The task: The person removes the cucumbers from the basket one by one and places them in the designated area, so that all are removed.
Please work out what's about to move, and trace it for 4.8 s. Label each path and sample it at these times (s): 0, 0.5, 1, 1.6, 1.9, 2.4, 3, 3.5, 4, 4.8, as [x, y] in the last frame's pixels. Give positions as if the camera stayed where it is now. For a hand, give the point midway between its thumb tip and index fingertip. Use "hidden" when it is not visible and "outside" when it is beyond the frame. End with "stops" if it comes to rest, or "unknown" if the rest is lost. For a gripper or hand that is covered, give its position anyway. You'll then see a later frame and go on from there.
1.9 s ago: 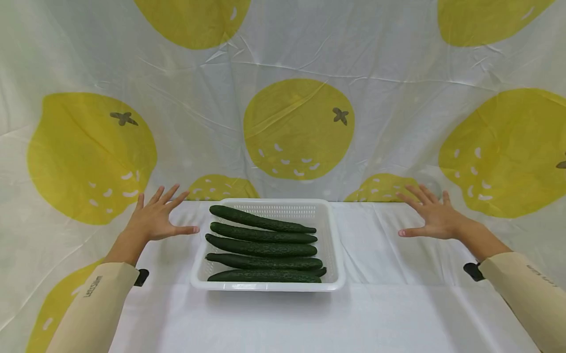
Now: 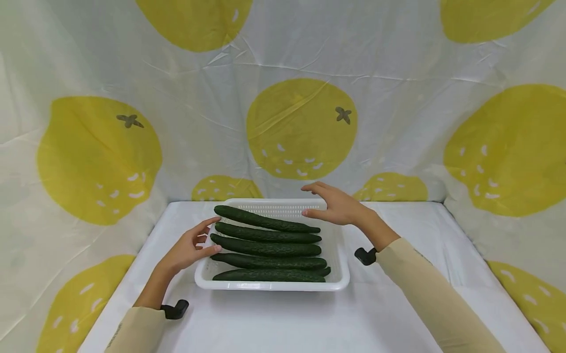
dark green cucumber: [267, 223] [267, 223] [267, 223] [266, 223] [267, 223] [265, 217] [269, 204] [287, 195] [328, 199] [386, 211]
right hand: [296, 202] [271, 204] [264, 214] [260, 225] [260, 226] [259, 217] [263, 205] [281, 195] [320, 199] [378, 210]

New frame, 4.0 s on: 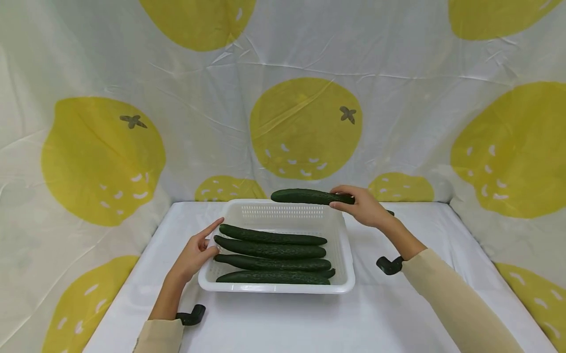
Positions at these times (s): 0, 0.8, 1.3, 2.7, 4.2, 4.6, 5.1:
dark green cucumber: [333, 199] [392, 211] [410, 219] [403, 222] stops
right hand: [325, 199] [383, 211] [399, 219] [390, 215] [307, 203] [280, 207] [268, 223]

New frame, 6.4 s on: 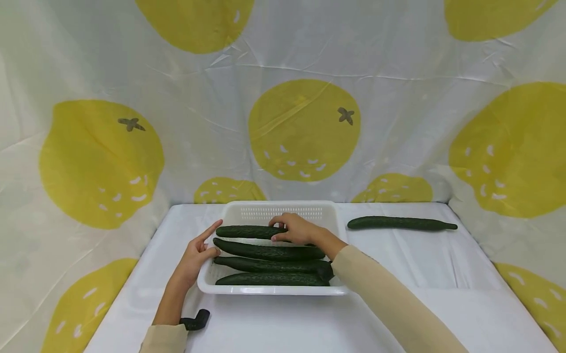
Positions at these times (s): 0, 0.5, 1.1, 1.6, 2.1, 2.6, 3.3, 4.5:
dark green cucumber: [272, 232] [273, 223] [286, 214] [317, 211] [353, 208] [391, 212] [410, 226] [404, 233]
right hand: [263, 234] [266, 225] [281, 216] [310, 212] [344, 210] [379, 212] [401, 227] [393, 228]

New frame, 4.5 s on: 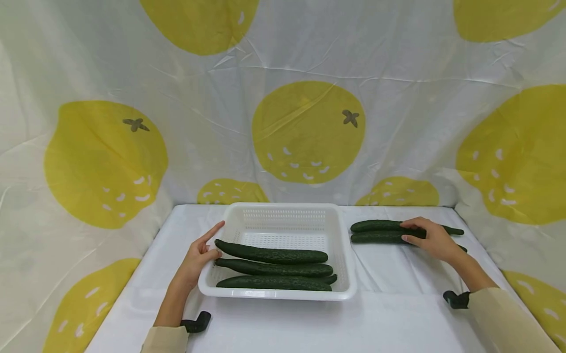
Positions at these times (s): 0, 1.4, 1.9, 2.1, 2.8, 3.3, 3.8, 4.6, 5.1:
dark green cucumber: [272, 255] [272, 255] [272, 255] [272, 255] [272, 255] [271, 255] [271, 251] [273, 237] [290, 226]
right hand: [397, 232] [309, 209] [276, 217] [272, 224] [269, 250] [270, 257] [271, 252] [274, 236] [291, 226]

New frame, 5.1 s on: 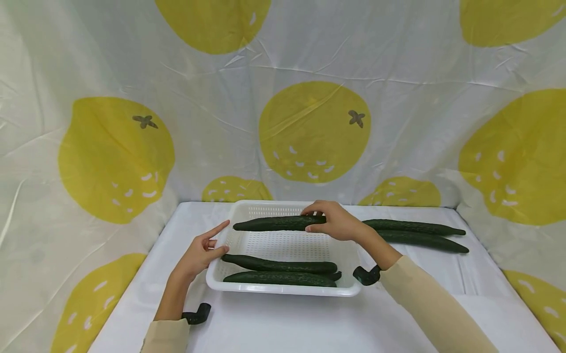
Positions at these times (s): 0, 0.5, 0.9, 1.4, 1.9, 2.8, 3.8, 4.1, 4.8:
dark green cucumber: [296, 223] [328, 220] [362, 221] [399, 226] [421, 237] [417, 246] stops
right hand: [297, 223] [327, 221] [357, 223] [393, 227] [417, 239] [413, 249] [399, 229] [373, 225] [310, 227]

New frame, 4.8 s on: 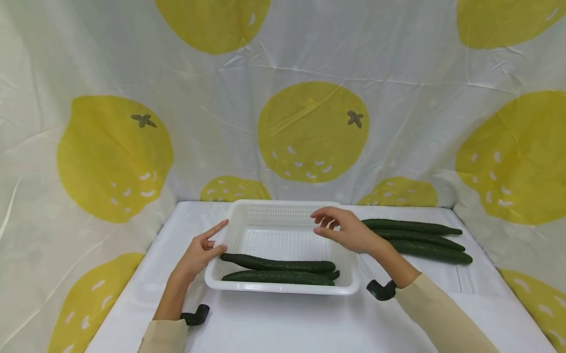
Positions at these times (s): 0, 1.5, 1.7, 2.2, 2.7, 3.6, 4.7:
dark green cucumber: [278, 265] [278, 266] [278, 265] [281, 257] [285, 248] [301, 226] [394, 230]
right hand: [308, 227] [280, 266] [280, 268] [281, 258] [285, 248] [305, 227] [393, 232]

